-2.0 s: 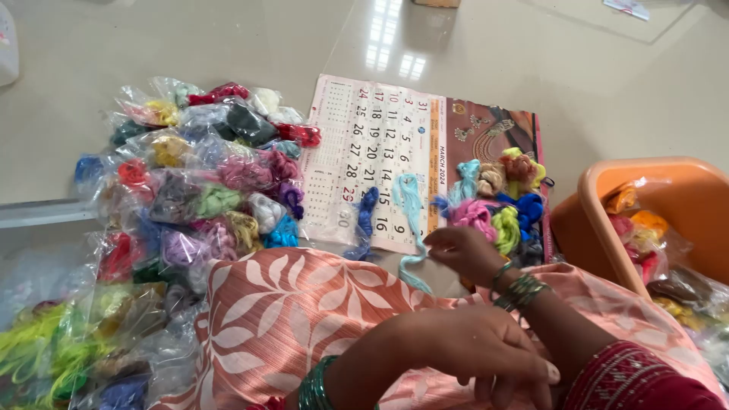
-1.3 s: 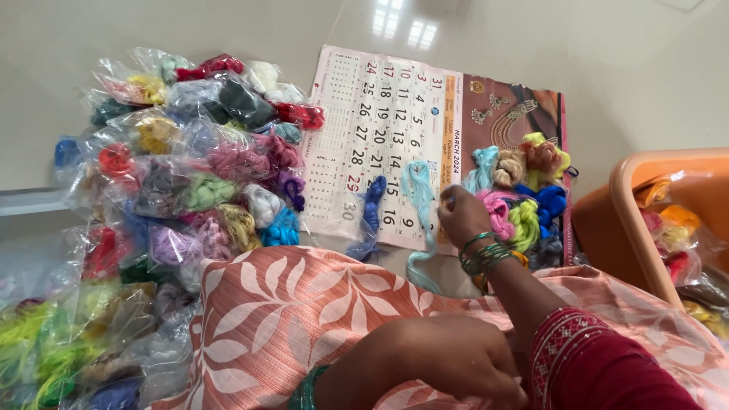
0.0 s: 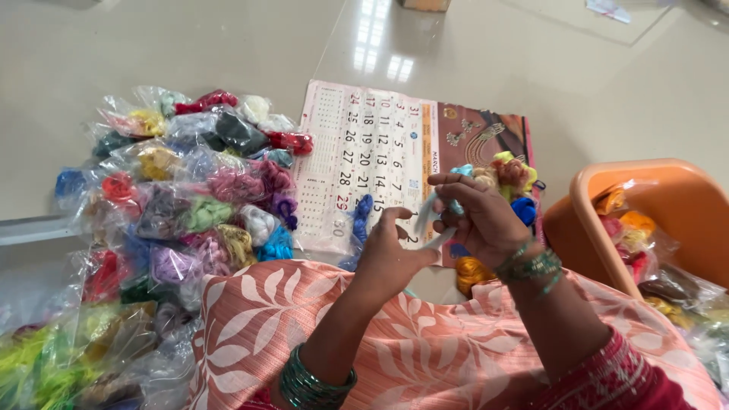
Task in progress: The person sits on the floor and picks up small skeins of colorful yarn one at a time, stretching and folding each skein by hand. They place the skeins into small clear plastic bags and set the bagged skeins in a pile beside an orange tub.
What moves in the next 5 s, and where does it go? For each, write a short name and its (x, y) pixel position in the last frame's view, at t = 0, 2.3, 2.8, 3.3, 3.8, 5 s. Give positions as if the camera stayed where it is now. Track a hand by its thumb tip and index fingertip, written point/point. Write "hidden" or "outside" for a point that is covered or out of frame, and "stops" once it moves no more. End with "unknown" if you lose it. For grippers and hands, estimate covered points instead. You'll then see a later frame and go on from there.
light blue yarn skein: (428, 219) (676, 158) (488, 255) (586, 142) (538, 265) (442, 263)
left hand: (431, 250)/(408, 219) (423, 236)/(423, 219) (502, 272)/(512, 256) (436, 245)/(452, 244) (536, 326)/(541, 317) (439, 224)/(495, 275)
right hand: (444, 191)/(433, 183) outside (558, 282)/(523, 265) outside/(719, 93) (588, 298)/(544, 236) (474, 231)/(471, 232)

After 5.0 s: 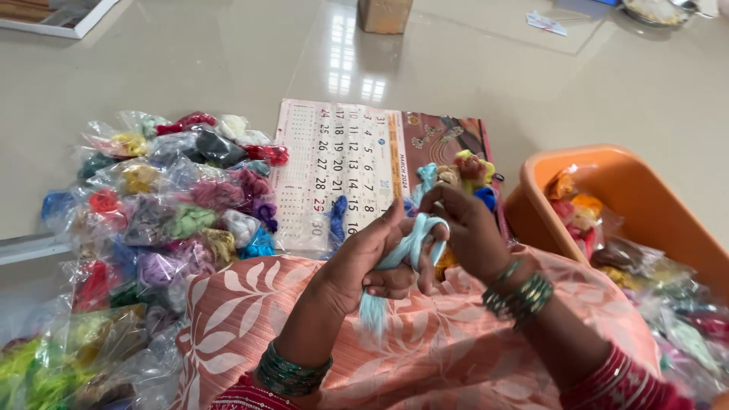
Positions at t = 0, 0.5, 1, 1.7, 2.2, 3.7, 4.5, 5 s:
light blue yarn skein: (408, 245) (399, 215) (422, 215) (428, 218) (420, 242) (426, 210) (424, 198) (379, 226)
left hand: (391, 197)/(441, 237) (381, 184)/(431, 205) (411, 220)/(412, 208) (419, 223)/(418, 213) (414, 225)/(428, 247) (414, 232)/(411, 226) (384, 206)/(389, 238) (360, 195)/(376, 213)
right hand: (429, 210)/(427, 211) (434, 210)/(412, 226) (449, 210)/(441, 224) (454, 209)/(448, 224) (427, 223)/(412, 216) (457, 195)/(450, 187) (504, 170)/(498, 167) (440, 246)/(430, 234)

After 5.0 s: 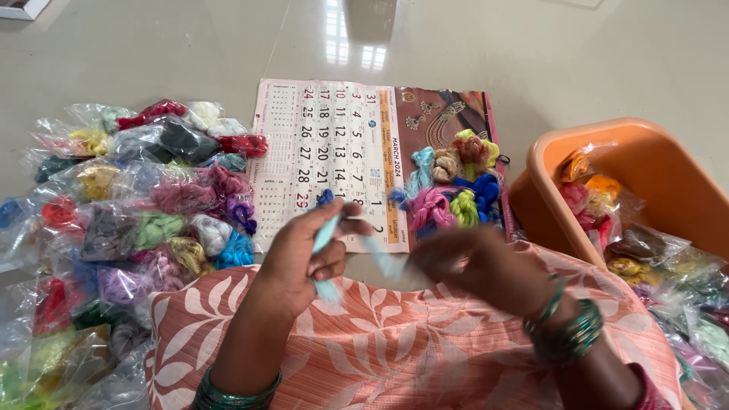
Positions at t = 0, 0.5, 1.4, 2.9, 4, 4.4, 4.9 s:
light blue yarn skein: (362, 237) (403, 253) (375, 236) (401, 285) outside outside (428, 328)
left hand: (338, 201)/(358, 221) (399, 262)/(403, 303) (376, 230)/(402, 239) (387, 253)/(398, 244) (408, 382)/(428, 364) (413, 346)/(421, 311) (407, 303)/(411, 282)
right hand: (434, 257)/(422, 242) (419, 225)/(405, 221) (410, 247)/(393, 241) (424, 255)/(415, 267) (643, 406)/(635, 352) (432, 393)/(416, 328) (443, 311)/(429, 293)

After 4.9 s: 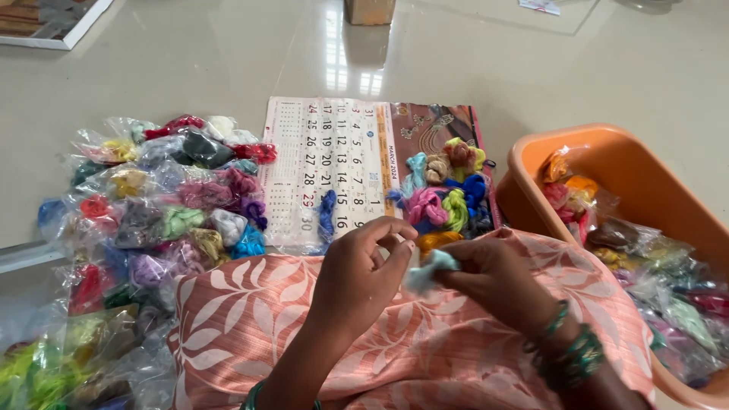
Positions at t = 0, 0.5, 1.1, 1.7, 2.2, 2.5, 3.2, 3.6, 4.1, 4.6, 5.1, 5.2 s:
light blue yarn skein: (428, 270) (404, 214) (390, 224) stops
small clear plastic bag: hidden hidden hidden (441, 225) (445, 261) (438, 261) (421, 247) (406, 241) (369, 214) (369, 213) (396, 220) (407, 219)
left hand: (412, 251)/(415, 239) (424, 284)/(425, 278) (431, 263)/(436, 258) (432, 311)/(435, 305) (419, 266)/(418, 266) (407, 260)/(409, 268) (394, 241)/(399, 247) (379, 234)/(388, 240) (349, 227)/(351, 226) (350, 228)/(357, 229) (414, 267)/(388, 177) (423, 251)/(405, 173)
right hand: (441, 272)/(429, 260) (422, 219)/(414, 208) (350, 239)/(359, 235) (437, 209)/(452, 203) (440, 234)/(435, 222) (451, 232)/(441, 224) (434, 230)/(423, 226) (429, 217)/(418, 208) (420, 234)/(410, 211) (400, 224)/(393, 219) (402, 223)/(402, 227) (404, 221)/(404, 226)

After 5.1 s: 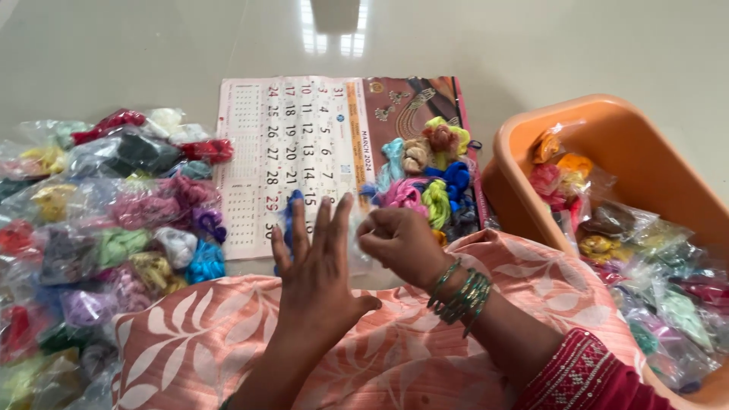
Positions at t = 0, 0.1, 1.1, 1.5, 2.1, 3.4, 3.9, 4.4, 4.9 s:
royal blue yarn skein: (454, 179) (454, 179) (452, 181) (448, 175) (456, 170) (369, 223) (364, 237) (354, 250) (337, 217)
small clear plastic bag: (355, 237) (368, 236) (355, 214) (351, 215) (346, 220) (355, 227) (356, 231) (357, 240) (347, 213)
left hand: (378, 293)/(339, 191) (388, 274)/(359, 185) (374, 234)/(347, 199) (372, 230)/(338, 195) (357, 236)/(332, 196) (377, 248)/(348, 206) (374, 248)/(352, 217) (375, 247)/(361, 201) (332, 211)/(338, 201)
right hand: (365, 237)/(366, 240) (366, 235)/(366, 241) (456, 174)/(464, 178) (446, 184)/(462, 164) (471, 141)/(463, 150) (363, 227)/(367, 195) (374, 287)/(356, 244) (372, 258)/(356, 244) (392, 221)/(382, 190)

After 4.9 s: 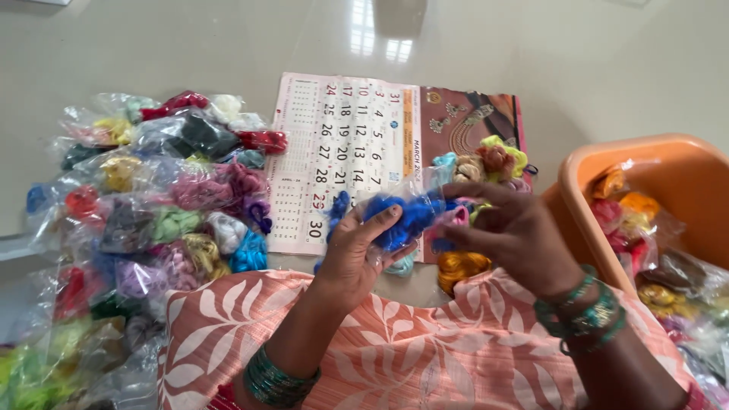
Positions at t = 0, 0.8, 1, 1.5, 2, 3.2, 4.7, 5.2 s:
royal blue yarn skein: (402, 220) (404, 221) (399, 232) (426, 259) (343, 199) (291, 171) stops
small clear plastic bag: (407, 216) (408, 220) (411, 230) (428, 252) (342, 200) (289, 171) stops
small clear plastic bag: hidden hidden hidden hidden hidden hidden (249, 140) (402, 215)
left hand: (392, 213)/(396, 204) (421, 240)/(418, 225) (427, 253)/(427, 233) (427, 268)/(424, 238) (324, 199)/(317, 199) (163, 378)/(152, 360) (215, 182)/(219, 165) (392, 220)/(387, 214)
right hand: (453, 230)/(445, 198) (433, 254)/(418, 200) (420, 276)/(394, 222) (426, 268)/(401, 249) (450, 228)/(433, 212) (445, 254)/(436, 236) (452, 239)/(441, 225) (433, 227)/(419, 216)

